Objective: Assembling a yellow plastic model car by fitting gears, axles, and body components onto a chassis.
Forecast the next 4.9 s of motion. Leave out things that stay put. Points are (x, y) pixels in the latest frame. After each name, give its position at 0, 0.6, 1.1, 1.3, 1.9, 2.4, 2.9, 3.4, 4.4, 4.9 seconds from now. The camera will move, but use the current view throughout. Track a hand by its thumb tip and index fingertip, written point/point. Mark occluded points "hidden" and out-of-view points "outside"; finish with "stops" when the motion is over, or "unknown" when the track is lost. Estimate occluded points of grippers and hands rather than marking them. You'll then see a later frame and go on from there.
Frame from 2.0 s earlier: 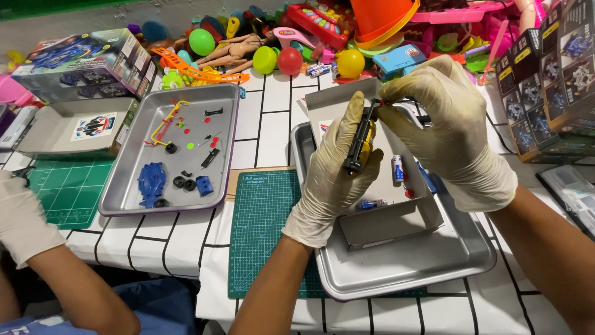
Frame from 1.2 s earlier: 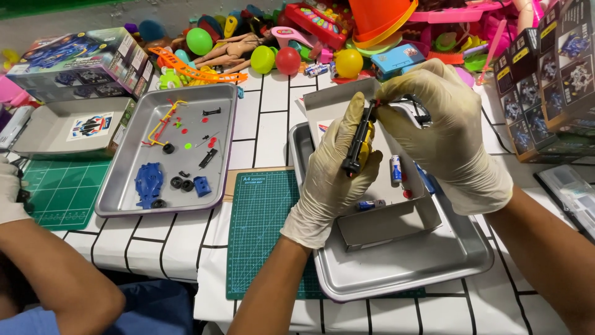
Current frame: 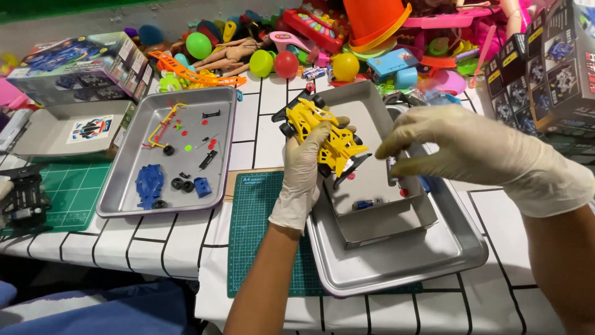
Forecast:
yellow model car: (322, 136) (341, 145) (346, 144) (345, 144) (335, 133) (327, 133) (360, 156) (369, 169) stops
small red roller disc: (351, 176) hidden hidden hidden hidden hidden hidden (361, 114) stops
left hand: (328, 124)/(335, 117) (346, 138)/(348, 127) (355, 133)/(353, 126) (333, 129)/(337, 124) (318, 116)/(324, 112) (302, 113)/(309, 109) (347, 133)/(365, 129) (362, 144)/(367, 155) (365, 145)/(379, 147) (364, 145)/(373, 153)
right hand: (390, 170)/(382, 155) (405, 188)/(406, 171) (399, 164)/(405, 161) (397, 165)/(403, 160) (372, 175)/(372, 163) (358, 178)/(362, 168) (398, 105)/(393, 98) (363, 112)/(357, 105) stops

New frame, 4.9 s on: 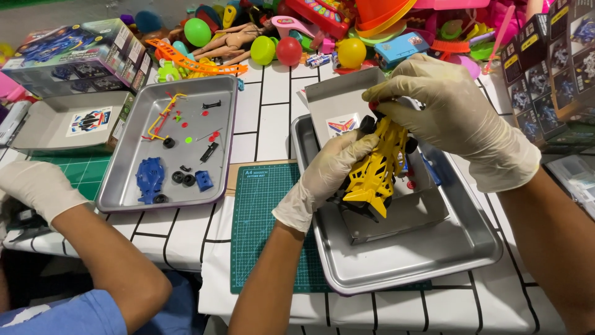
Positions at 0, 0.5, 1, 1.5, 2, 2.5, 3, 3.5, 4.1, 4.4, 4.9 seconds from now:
left hand: (373, 138)/(382, 146) (375, 140)/(372, 152) (376, 140)/(380, 149) (379, 142)/(365, 158) (380, 144)/(380, 155) (379, 142)/(388, 146) (379, 142)/(381, 152) (378, 140)/(382, 150) (379, 142)/(388, 149) (380, 145)/(381, 154) (378, 141)/(383, 152)

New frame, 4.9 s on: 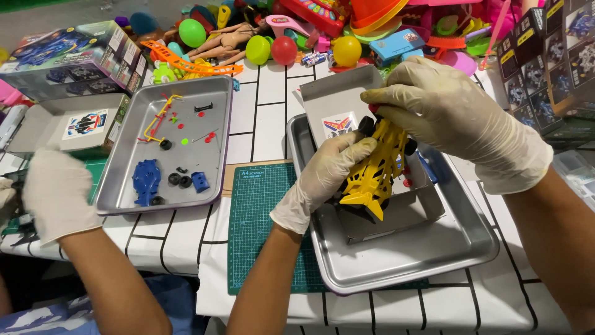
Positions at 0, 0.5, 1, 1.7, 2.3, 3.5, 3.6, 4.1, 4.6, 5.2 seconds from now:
yellow model car: (376, 166) (376, 168) (378, 168) (322, 119) (320, 119) (336, 117) (338, 121) (354, 127) (360, 130) (364, 137)
blue and white AA battery: hidden hidden hidden (397, 157) (377, 124) hidden hidden hidden hidden hidden
small red roller disc: (373, 108) (373, 108) (376, 108) (277, 85) (275, 86) (293, 78) (295, 81) (319, 84) (333, 87) (339, 89)
left hand: (373, 140)/(379, 151) (375, 144)/(389, 141) (375, 143)/(366, 158) (299, 107)/(316, 98) (308, 111)/(311, 102) (313, 107)/(323, 92) (317, 107)/(324, 89) (339, 114)/(322, 78) (353, 122)/(339, 87) (358, 125)/(338, 80)
right hand: (377, 107)/(367, 93) (379, 107)/(371, 95) (381, 111)/(370, 94) (399, 156)/(396, 133) (392, 133)/(390, 109) (402, 143)/(396, 140) (402, 135)/(391, 132) (357, 87)/(353, 76) (350, 85)/(345, 81) (350, 89)/(352, 79)

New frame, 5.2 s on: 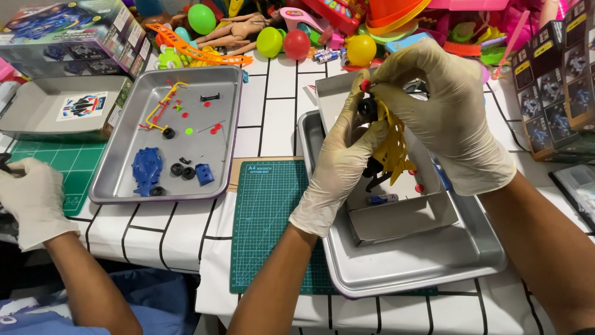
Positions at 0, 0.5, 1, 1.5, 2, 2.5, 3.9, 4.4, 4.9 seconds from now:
left hand: (383, 124)/(363, 76) (386, 125)/(366, 75) (385, 124)/(363, 76) (387, 126)/(363, 76) (386, 123)/(367, 79) (386, 126)/(364, 79) (388, 127)/(376, 95) stops
right hand: (379, 85)/(385, 74) (378, 83)/(383, 78) (371, 85)/(375, 80) (377, 75)/(379, 78) (380, 79)/(376, 76) (381, 80)/(376, 77) (391, 88)/(375, 80) stops

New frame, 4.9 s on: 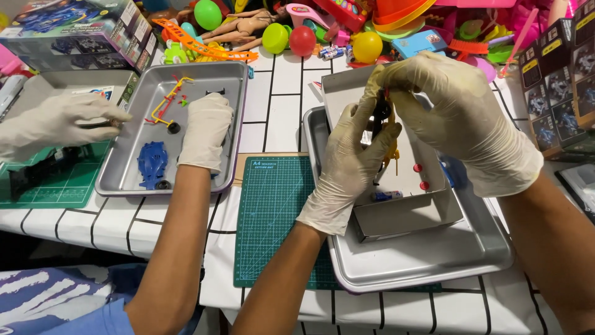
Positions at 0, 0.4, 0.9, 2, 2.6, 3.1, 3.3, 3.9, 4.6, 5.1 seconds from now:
yellow model car: (387, 132) (385, 134) (385, 132) (384, 131) (383, 130) (384, 131) (385, 130) (384, 121) (384, 97) (427, 90)
small red roller disc: hidden hidden hidden hidden hidden hidden hidden (364, 82) (333, 93) (368, 90)
left hand: (394, 125)/(384, 90) (392, 125)/(380, 84) (393, 124)/(378, 84) (394, 126)/(379, 82) (395, 126)/(378, 81) (394, 125)/(379, 79) (395, 126)/(377, 80) (387, 113)/(354, 67) (371, 108)/(364, 87) (363, 116)/(371, 107)
right hand: (398, 84)/(384, 77) (397, 83)/(382, 77) (393, 87)/(380, 76) (400, 90)/(384, 74) (399, 87)/(385, 74) (403, 91)/(384, 76) (405, 94)/(387, 71) (411, 77)/(411, 60) (394, 144)/(396, 67) (439, 138)/(444, 62)

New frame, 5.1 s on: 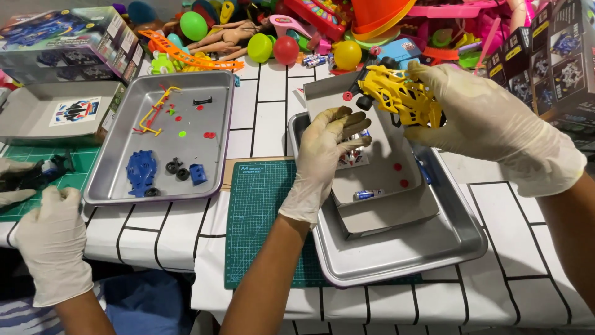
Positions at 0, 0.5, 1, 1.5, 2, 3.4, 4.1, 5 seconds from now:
yellow model car: (400, 95) (393, 92) (354, 119) (360, 134) (364, 138) (373, 139) (373, 140) (368, 136)
small red roller disc: (347, 96) (345, 85) (308, 101) (315, 99) (322, 100) hidden hidden hidden
left hand: (344, 121)/(351, 112) (346, 114)/(353, 117) (347, 113)/(355, 107) (340, 111)/(350, 104) (345, 114)/(353, 104) (372, 130)/(349, 86) (370, 135)/(353, 86) (378, 128)/(351, 85)
right hand: (413, 139)/(414, 69) (401, 132)/(411, 66) (352, 156)/(365, 93) (354, 119)/(356, 95) (355, 106)/(356, 100) (363, 87)/(369, 82) stops

